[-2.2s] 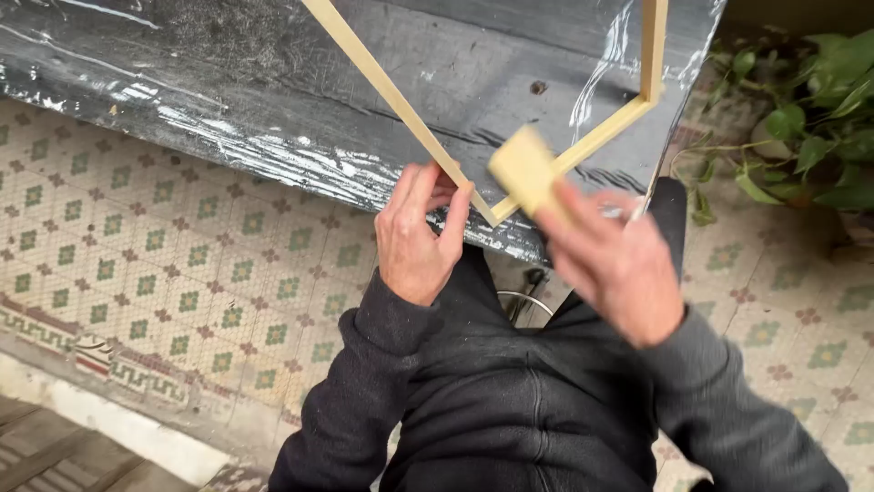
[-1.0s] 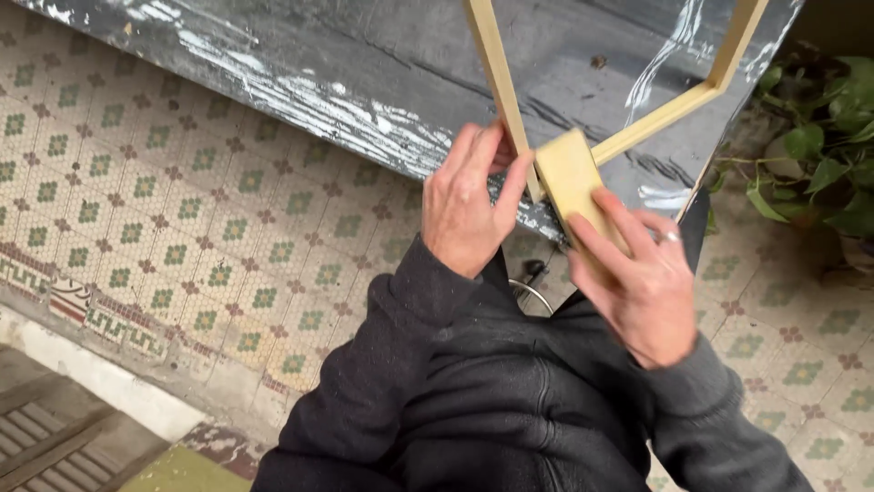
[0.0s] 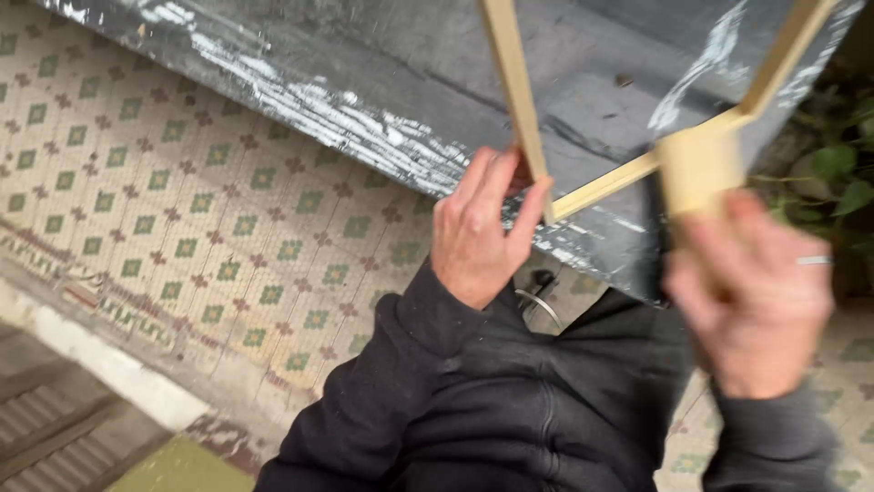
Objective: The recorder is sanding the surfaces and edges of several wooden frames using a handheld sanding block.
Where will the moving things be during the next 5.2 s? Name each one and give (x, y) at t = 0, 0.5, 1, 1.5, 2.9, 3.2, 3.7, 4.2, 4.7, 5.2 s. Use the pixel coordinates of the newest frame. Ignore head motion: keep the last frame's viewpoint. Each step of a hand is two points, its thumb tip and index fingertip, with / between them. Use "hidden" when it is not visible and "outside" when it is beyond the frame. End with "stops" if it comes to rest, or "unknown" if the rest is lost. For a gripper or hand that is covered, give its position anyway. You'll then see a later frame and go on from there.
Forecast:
light wooden rectangular frame: (615, 179) (650, 136) (652, 130) (658, 133) (610, 184) (618, 176) (645, 158) (680, 136) (652, 143) (651, 140)
yellow wooden sanding block: (705, 194) (748, 298) (607, 205) (600, 218) (666, 164) (676, 145) (729, 128) (634, 204) (610, 210) (623, 203)
left hand: (542, 183)/(526, 149) (541, 186)/(529, 152) (547, 175)/(528, 131) (552, 174)/(533, 132) (537, 172)/(532, 149) (529, 166)/(523, 140) (530, 165)/(522, 144) (536, 168)/(527, 139) (545, 168)/(527, 129) (550, 170)/(526, 124)
right hand: (677, 266)/(690, 223) (718, 338)/(745, 313) (586, 271)/(592, 226) (589, 270)/(595, 226) (689, 229)/(694, 171) (695, 205)/(708, 156) (721, 193)/(734, 148) (647, 277)/(637, 219) (593, 264)/(595, 216) (602, 256)/(600, 213)

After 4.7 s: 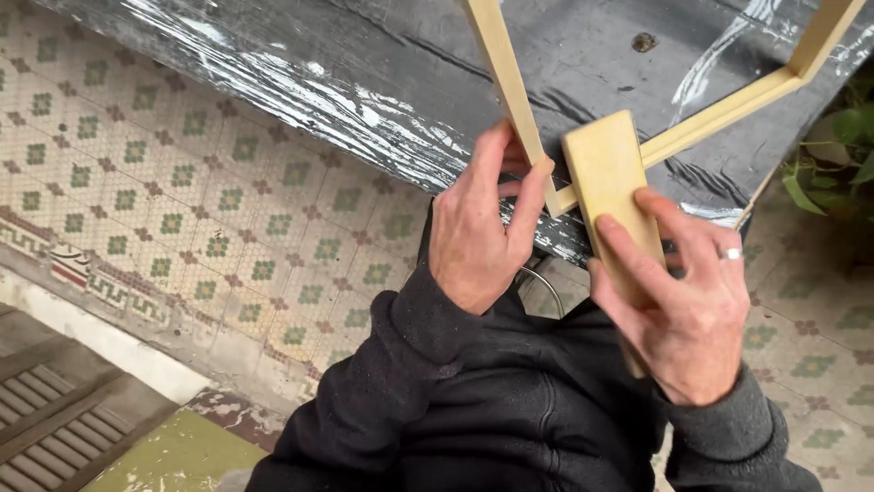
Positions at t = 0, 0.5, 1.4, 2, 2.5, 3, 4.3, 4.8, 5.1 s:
light wooden rectangular frame: (676, 139) (674, 136) (669, 137) hidden (778, 263) (689, 228) (702, 218) (711, 208) (726, 208)
yellow wooden sanding block: (619, 212) (635, 205) (789, 294) (729, 263) (643, 227) (575, 198) (608, 183) (556, 208) (551, 212)
left hand: (545, 167)/(523, 118) (551, 168)/(522, 112) (531, 201)/(515, 160) (728, 218)/outside (678, 340)/(723, 169) (512, 267)/(498, 234) (514, 263)/(497, 232) stops
right hand: (597, 270)/(601, 221) (608, 263)/(607, 219) (747, 334)/(788, 306) (700, 329)/(737, 281) (586, 284)/(591, 240) (591, 289)/(578, 235) (599, 283)/(593, 242) (573, 302)/(574, 265) (574, 306)/(570, 273)

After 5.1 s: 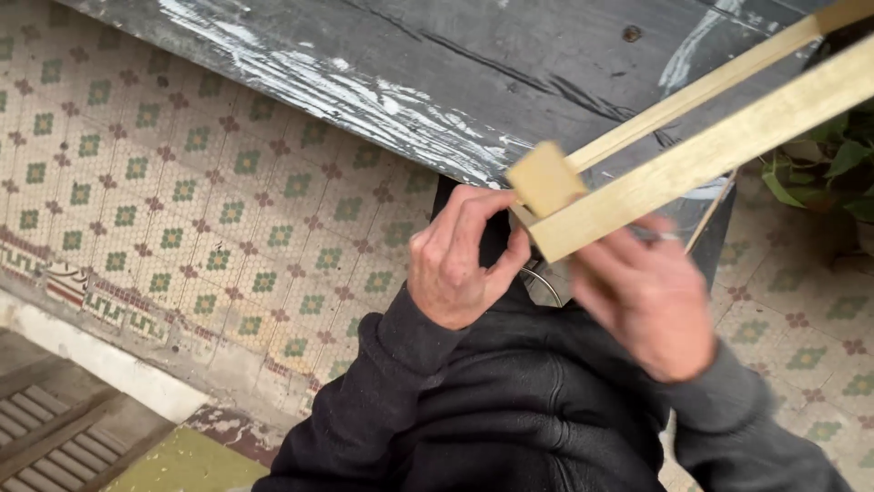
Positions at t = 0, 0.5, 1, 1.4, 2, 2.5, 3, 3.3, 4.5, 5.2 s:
light wooden rectangular frame: (696, 157) (697, 155) (708, 152) (702, 152) (718, 138) (726, 119) (725, 128) (726, 140) (716, 119) (719, 121)
yellow wooden sanding block: (549, 183) (611, 125) (615, 153) (671, 109) (672, 112) (632, 109) (748, 58) (745, 77) (682, 87) (796, 33)
left hand: (523, 221)/(507, 191) (529, 229)/(509, 193) (522, 239)/(507, 190) (520, 235)/(500, 191) (526, 230)/(506, 192) (527, 233)/(513, 200) (521, 229)/(506, 195) (517, 240)/(506, 204) (523, 230)/(516, 196) (518, 230)/(510, 190)
right hand: (573, 269)/(568, 236) (619, 214)/(624, 164) (632, 259)/(620, 211) (659, 212)/(654, 173) (685, 229)/(675, 176) (676, 197)/(674, 154) (727, 171)/(714, 125) (731, 194)/(727, 145) (711, 180)/(718, 133) (782, 139)/(774, 94)

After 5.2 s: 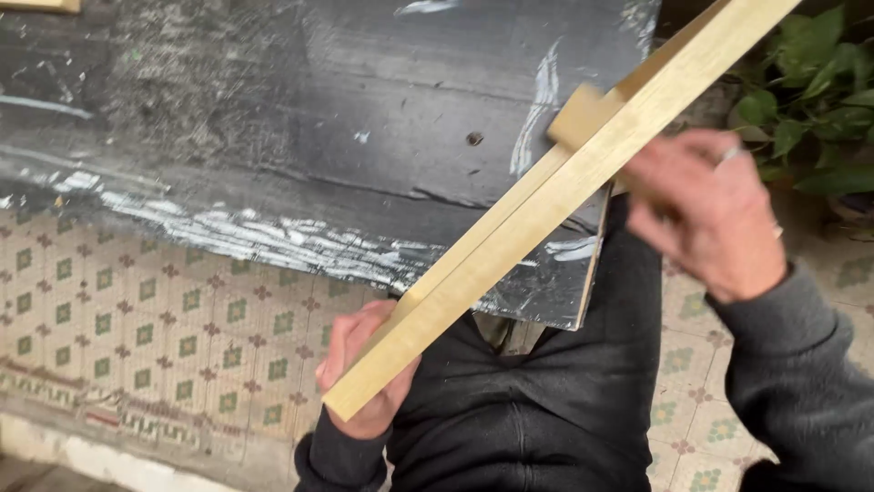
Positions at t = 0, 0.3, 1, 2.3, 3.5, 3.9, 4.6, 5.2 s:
light wooden rectangular frame: (553, 198) (554, 203) (535, 199) (485, 215) (488, 196) (497, 201) (487, 191) (463, 209)
yellow wooden sanding block: (584, 120) (566, 145) (554, 116) (552, 175) (552, 153) (573, 137) (576, 118) (526, 182)
left hand: (412, 327)/(386, 301) (415, 330)/(390, 304) (411, 337)/(387, 308) (366, 300)/(346, 278) (351, 285)/(330, 256) (353, 290)/(329, 262) (349, 290)/(326, 261) (353, 275)/(328, 253)
right hand: (609, 203)/(584, 172) (602, 212)/(583, 182) (602, 178)/(583, 147) (580, 230)/(562, 184) (582, 204)/(562, 164) (597, 219)/(573, 176) (592, 191)/(575, 150) (540, 264)/(510, 227)

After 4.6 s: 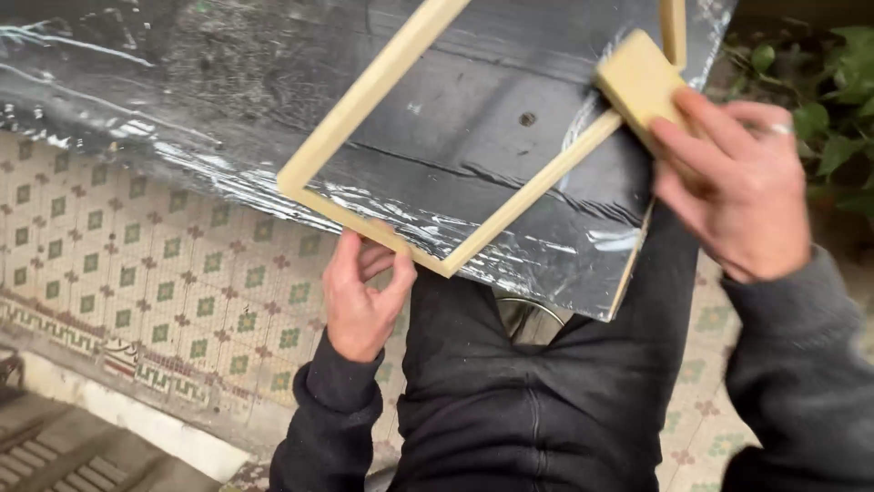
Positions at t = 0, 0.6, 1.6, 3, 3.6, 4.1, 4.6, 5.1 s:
light wooden rectangular frame: (553, 174) (532, 188) (523, 190) (513, 199) (506, 197) (481, 189) (485, 191) (477, 211)
yellow wooden sanding block: (658, 107) (600, 167) (536, 224) (507, 271) (490, 282) (495, 271) (493, 267) (552, 190)
left hand: (402, 259)/(382, 229) (410, 244)/(387, 220) (416, 249)/(395, 226) (425, 239)/(407, 224) (419, 239)/(403, 223) (416, 241)/(395, 220) stops
right hand: (662, 185)/(653, 139) (601, 253)/(578, 211) (543, 293)/(520, 261) (508, 322)/(490, 288) (498, 331)/(477, 293) (503, 317)/(489, 274) (499, 304)/(483, 268) (566, 265)/(553, 216)

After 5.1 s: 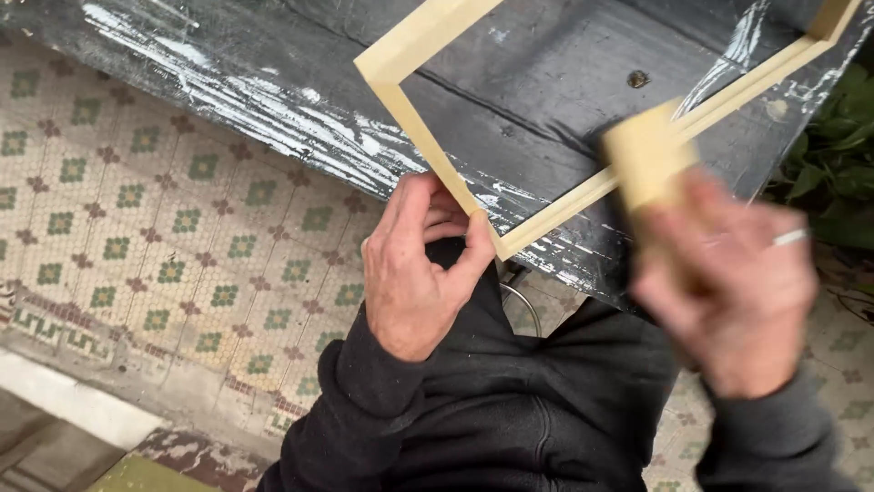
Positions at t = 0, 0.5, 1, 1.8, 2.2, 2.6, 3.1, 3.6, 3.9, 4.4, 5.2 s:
light wooden rectangular frame: (587, 191) (673, 143) (625, 175) (529, 106) (604, 172) (591, 197) (579, 195) stops
yellow wooden sanding block: (658, 178) (795, 126) (727, 166) (777, 288) (764, 202) (759, 159) (752, 159) (704, 174) (716, 177) (762, 122) (790, 229)
left hand: (489, 214)/(466, 178) (473, 221)/(454, 187) (441, 251)/(419, 211) (433, 263)/(426, 239) (413, 248)/(399, 219) (404, 278)/(390, 259) (397, 274)/(382, 254) (407, 283)/(393, 267) (410, 283)/(394, 265) (404, 301)/(398, 294) (408, 290)/(394, 285)
right hand: (649, 269)/(663, 211) (727, 217)/(766, 158) (729, 257)/(745, 191) (747, 321)/(795, 285) (747, 281)/(781, 223) (745, 236)/(766, 173) (718, 245)/(740, 184) (701, 241)/(717, 182) (710, 251)/(722, 191) (752, 203)/(775, 140) (774, 308)/(807, 240)

